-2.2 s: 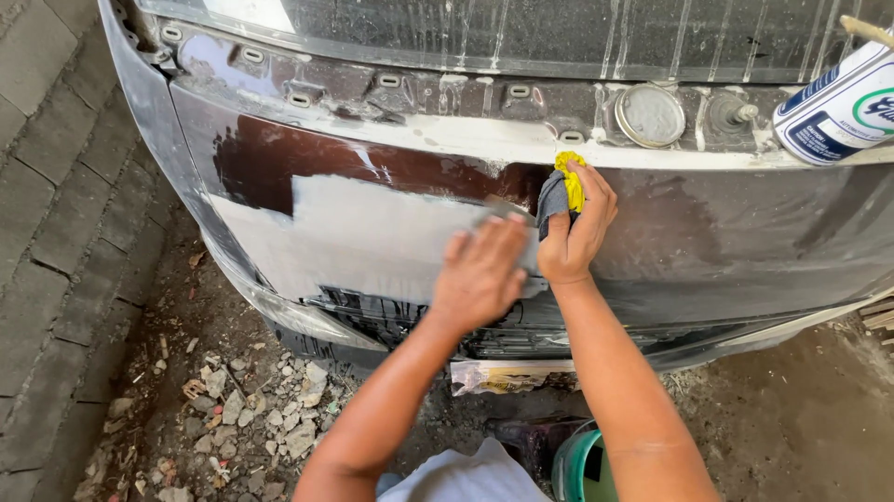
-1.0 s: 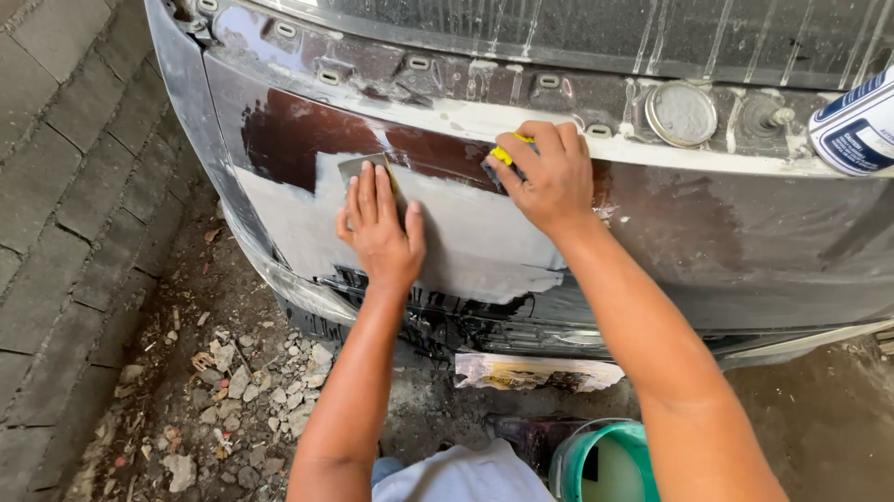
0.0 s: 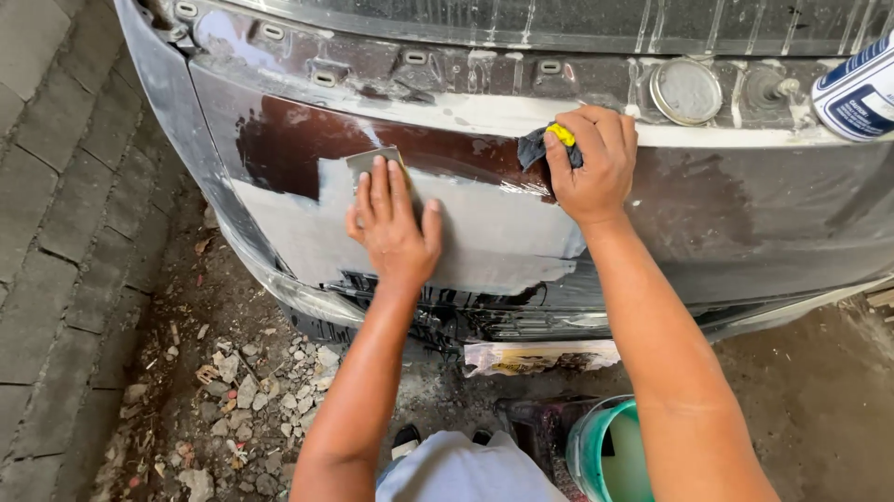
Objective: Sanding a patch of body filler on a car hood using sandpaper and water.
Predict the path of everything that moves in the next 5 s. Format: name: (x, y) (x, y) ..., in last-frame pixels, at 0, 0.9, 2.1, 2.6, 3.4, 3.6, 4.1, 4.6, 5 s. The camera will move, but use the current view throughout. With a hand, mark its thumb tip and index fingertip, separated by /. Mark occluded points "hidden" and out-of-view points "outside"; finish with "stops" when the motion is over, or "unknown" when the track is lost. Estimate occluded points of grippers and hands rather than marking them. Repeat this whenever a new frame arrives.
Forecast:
gray sandpaper piece: (376, 169) (377, 183) (372, 169) (326, 163) (527, 206) (402, 173) (355, 171) (313, 167) (411, 176)
yellow and gray rag: (550, 146) (476, 146) (570, 145) (579, 144) stops
left hand: (441, 204)/(401, 165) (432, 218)/(386, 177) (434, 202)/(385, 163) (395, 191)/(338, 158) (549, 258)/(540, 202) (459, 206)/(414, 168) (427, 202)/(381, 167) (379, 193)/(332, 161) (448, 219)/(417, 171)
right hand: (550, 134)/(560, 120) (470, 147)/(489, 132) (562, 131)/(581, 122) (569, 127)/(589, 118) (566, 134)/(584, 122) (566, 133)/(584, 121) (567, 133)/(587, 122) stops

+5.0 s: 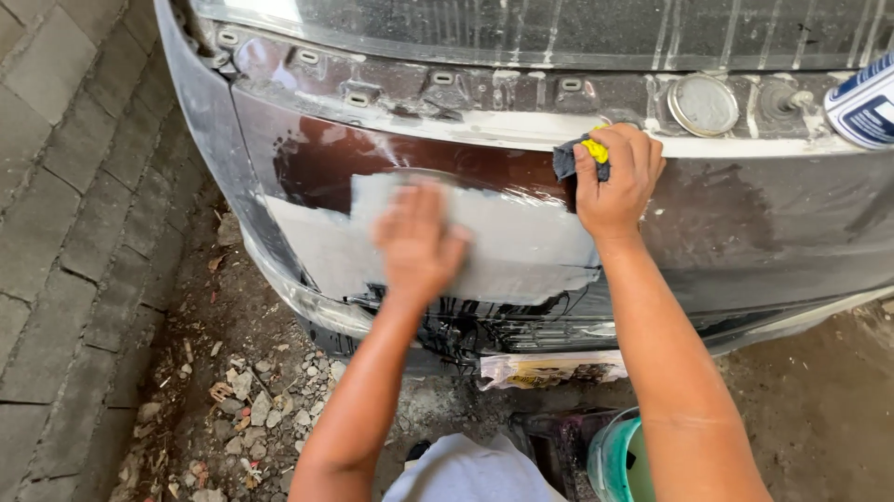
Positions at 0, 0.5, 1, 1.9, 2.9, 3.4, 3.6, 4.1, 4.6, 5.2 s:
gray sandpaper piece: (422, 188) (477, 188) (447, 193) (502, 204) (517, 216) (491, 200) (465, 191) (430, 179) (433, 190) (456, 187)
left hand: (458, 229)/(428, 184) (509, 236)/(489, 189) (502, 236)/(477, 192) (532, 256)/(512, 205) (544, 265)/(525, 215) (524, 250)/(502, 199) (514, 235)/(479, 189) (485, 217)/(444, 173) (483, 225)/(450, 184) (503, 227)/(466, 183)
right hand: (577, 146)/(595, 134) (576, 148)/(593, 136) (581, 148)/(596, 137) (581, 150)/(597, 137) (579, 155)/(593, 143) (568, 168)/(584, 153) stops

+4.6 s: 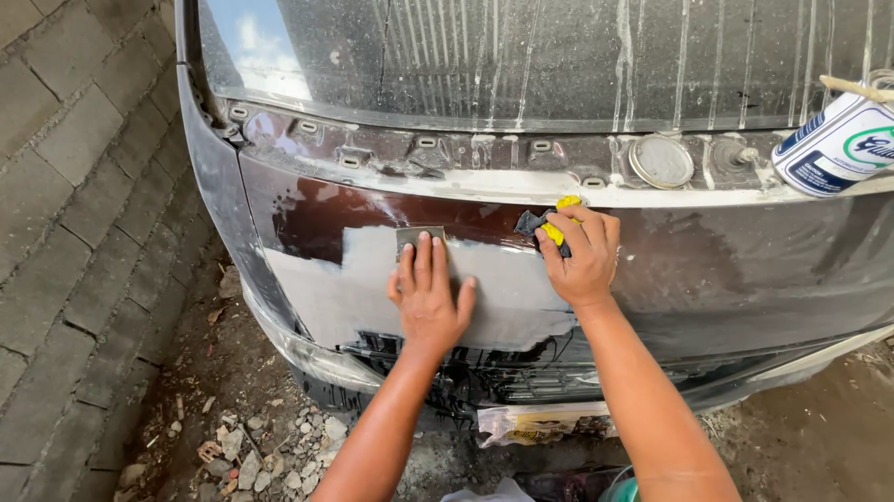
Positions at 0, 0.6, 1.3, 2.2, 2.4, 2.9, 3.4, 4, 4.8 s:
gray sandpaper piece: (422, 245) (443, 242) (512, 264) (536, 273) (450, 240) (420, 236) (363, 261) (511, 264) (335, 229)
yellow and gray rag: (548, 227) (551, 230) (551, 229) (557, 228) (558, 227) (555, 225) (360, 219) (541, 233) (544, 233)
left hand: (468, 277)/(437, 240) (488, 279)/(452, 239) (540, 310)/(525, 263) (554, 315)/(532, 257) (486, 276)/(463, 235) (454, 271)/(427, 228) (402, 286)/(372, 257) (524, 308)/(508, 259) (399, 250)/(357, 220)
right hand: (540, 232)/(552, 216) (544, 231)/(554, 217) (545, 232)/(555, 216) (555, 228)/(562, 213) (557, 226)/(563, 213) (549, 227)/(560, 212) (357, 225)/(372, 216) (535, 231)/(549, 220) (536, 233)/(552, 222)

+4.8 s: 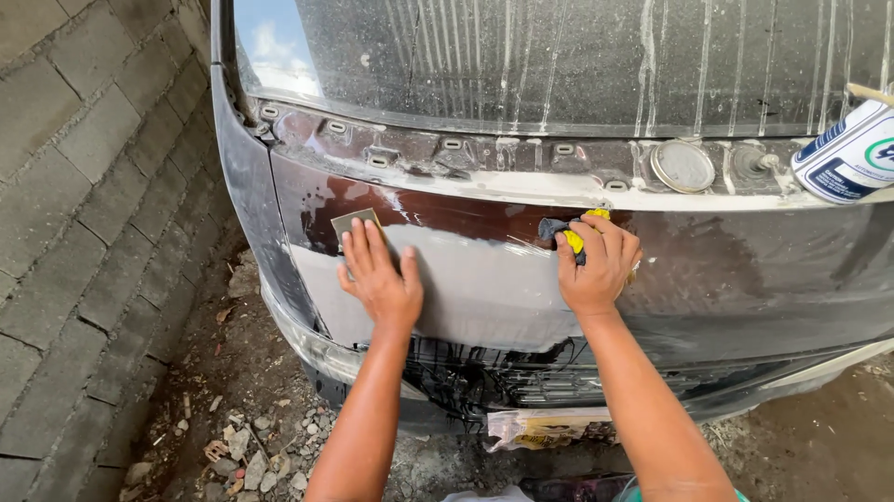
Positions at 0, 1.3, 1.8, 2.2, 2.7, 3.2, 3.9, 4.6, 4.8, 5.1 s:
gray sandpaper piece: (359, 230) (561, 259) (561, 256) (534, 257) (518, 258) (508, 253) (547, 264) (468, 238) (593, 282) (495, 237)
yellow and gray rag: (566, 236) (599, 233) (599, 228) (605, 235) (606, 236) (610, 236) (603, 242) (625, 242) (630, 241) (621, 238)
left hand: (421, 251)/(381, 221) (569, 319)/(566, 271) (577, 320)/(571, 269) (564, 312)/(544, 260) (555, 310)/(530, 259) (552, 301)/(526, 251) (561, 318)/(552, 268) (520, 279)/(491, 236) (605, 344)/(606, 291) (534, 280)/(505, 237)
right hand: (557, 235)/(574, 225) (593, 231)/(604, 221) (595, 240)/(589, 223) (583, 233)/(596, 230) (590, 233)/(598, 228) (595, 235)/(601, 228) (589, 244)/(593, 235) (618, 235)/(619, 229) (625, 230)/(628, 226) (615, 232)/(616, 227)

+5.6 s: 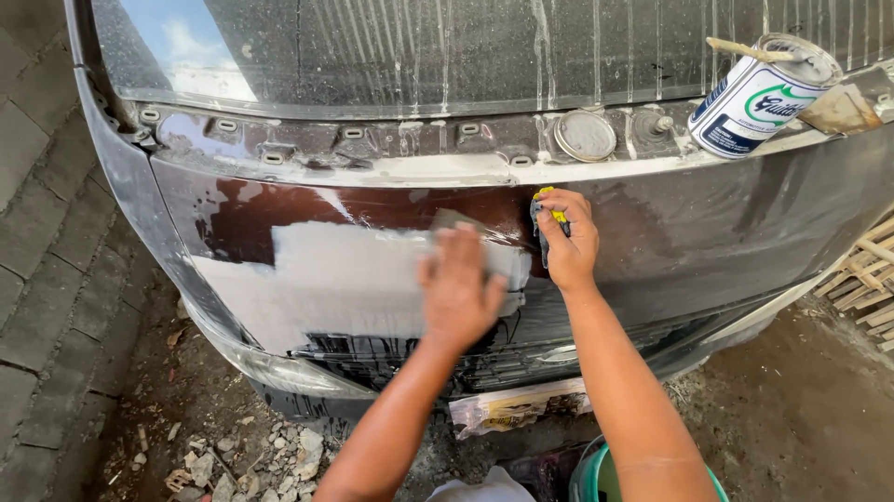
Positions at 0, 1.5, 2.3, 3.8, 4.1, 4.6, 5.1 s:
gray sandpaper piece: (458, 229) (495, 254) (388, 232) (484, 229) (440, 213) (455, 217) (524, 266)
left hand: (500, 276)/(471, 231) (523, 305)/(504, 254) (449, 271)/(419, 229) (517, 285)/(495, 233) (475, 254)/(449, 215) (496, 265)/(466, 219) (538, 328)/(536, 277)
right hand: (540, 211)/(541, 208) (523, 217)/(527, 211) (526, 221)/(530, 213) (532, 217)/(533, 213) stops

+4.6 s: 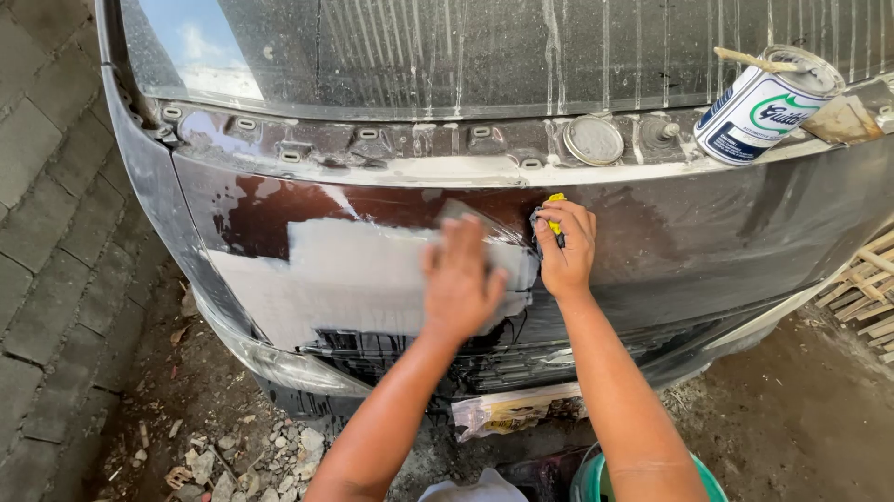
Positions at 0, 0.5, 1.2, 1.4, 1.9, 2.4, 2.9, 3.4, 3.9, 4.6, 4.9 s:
gray sandpaper piece: (462, 220) (530, 270) (363, 233) (335, 247) (333, 248) (304, 233) (303, 233) (326, 237) (386, 229) (355, 228) (435, 248)
yellow and gray rag: (549, 220) (553, 222) (538, 229) (444, 227) (464, 214) (515, 224) (491, 233) stops
left hand: (503, 269)/(473, 222) (544, 331)/(542, 281) (398, 258)/(364, 227) (371, 271)/(336, 242) (375, 268)/(332, 241) (365, 251)/(326, 221) (351, 250)/(308, 226) (381, 262)/(340, 230) (431, 270)/(396, 227) (409, 264)/(377, 225) (467, 305)/(446, 252)
right hand: (537, 220)/(540, 215) (542, 220)/(542, 216) (520, 227)/(530, 217) (430, 227)/(437, 220) (449, 211)/(460, 210) (504, 217)/(511, 209) (478, 228)/(484, 220) stops

